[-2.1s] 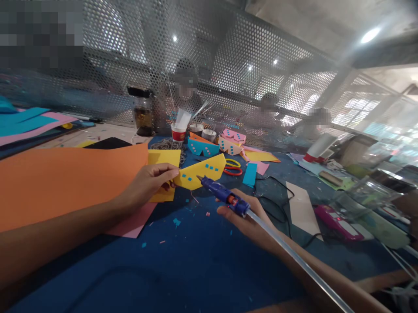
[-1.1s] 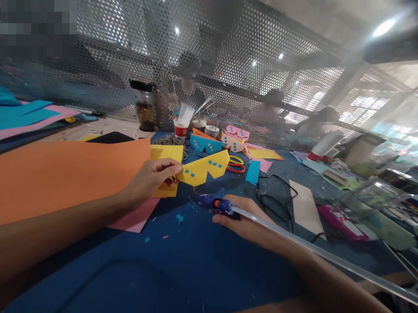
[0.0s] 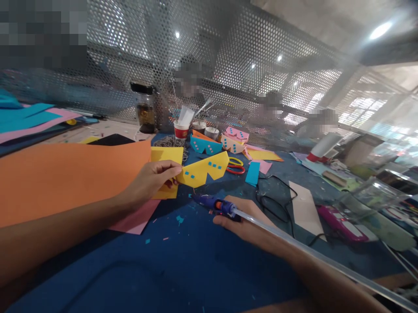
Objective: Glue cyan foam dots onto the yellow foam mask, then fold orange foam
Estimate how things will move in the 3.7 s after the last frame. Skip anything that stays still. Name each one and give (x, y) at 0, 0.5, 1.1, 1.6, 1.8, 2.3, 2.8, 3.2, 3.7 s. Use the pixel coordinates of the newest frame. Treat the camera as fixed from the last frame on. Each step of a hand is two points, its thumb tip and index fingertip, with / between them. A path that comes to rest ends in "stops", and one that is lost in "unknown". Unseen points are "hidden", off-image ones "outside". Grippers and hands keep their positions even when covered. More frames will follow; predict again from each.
blue hot glue gun: (217, 205) (222, 202) (220, 202) (220, 202) (219, 202) (233, 197) (218, 228) stops
right hand: (213, 217)/(222, 219) (220, 215)/(223, 206) (220, 213)/(221, 204) (219, 213)/(220, 204) (219, 212)/(221, 204) (229, 208)/(228, 197) (231, 243)/(219, 223) (237, 223)/(226, 208) (231, 161)/(227, 166)

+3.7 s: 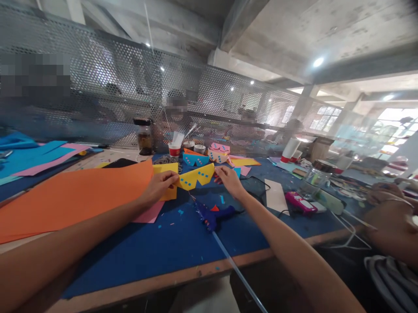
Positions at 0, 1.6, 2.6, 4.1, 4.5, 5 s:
left hand: (183, 176)/(180, 181) (184, 176)/(181, 174) (183, 177)/(182, 176) (189, 187)/(185, 175) stops

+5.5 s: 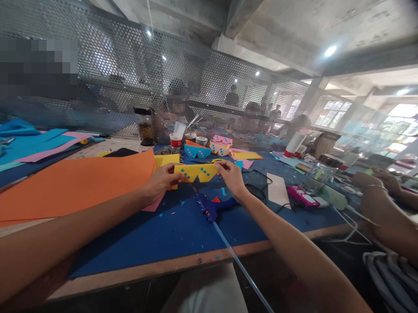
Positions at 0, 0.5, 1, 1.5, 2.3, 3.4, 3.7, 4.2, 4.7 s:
yellow foam mask with cyan dots: (196, 172) (196, 173) (196, 173) (196, 173) (197, 172) (199, 173) (198, 173) (197, 170) (202, 160)
left hand: (189, 177)/(186, 168) (188, 177)/(185, 167) (187, 176)/(185, 166) (188, 177)/(184, 166) (189, 177)/(186, 167) (185, 166)/(183, 169) (184, 165)/(183, 168) (181, 164)/(184, 163) (178, 161)/(179, 157)

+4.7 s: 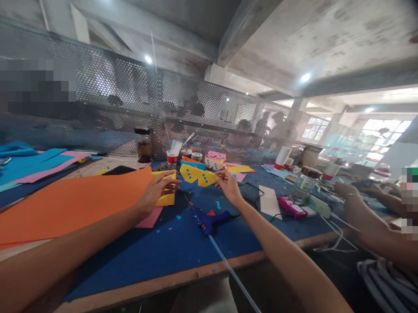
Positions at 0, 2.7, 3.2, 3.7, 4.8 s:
yellow foam mask with cyan dots: (198, 176) hidden (195, 156) stops
left hand: (176, 177)/(176, 173) (176, 179)/(179, 182) stops

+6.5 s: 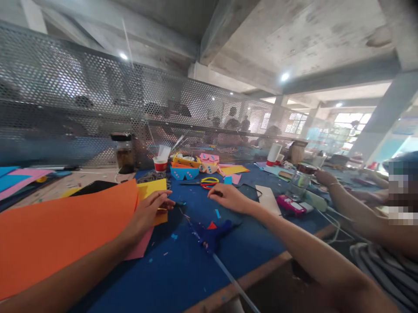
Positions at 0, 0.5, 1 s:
blue hot glue gun: (210, 236) (213, 235) (215, 222)
right hand: (211, 196)/(207, 198) (228, 236)/(216, 226) (231, 223)/(223, 215)

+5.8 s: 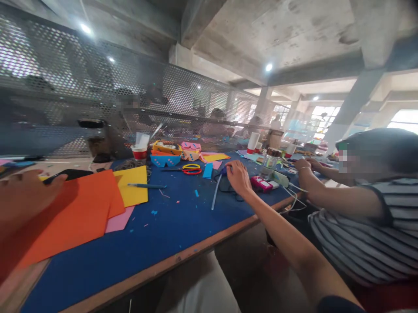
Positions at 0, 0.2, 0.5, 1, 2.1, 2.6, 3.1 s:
large orange foam sheet: hidden (24, 225) (7, 236) outside outside outside outside
right hand: (228, 167)/(225, 166) (201, 171)/(197, 172) (158, 188)/(153, 191) (149, 185)/(148, 183) (144, 179)/(148, 173) (125, 184)/(128, 181) (125, 180)/(130, 183)

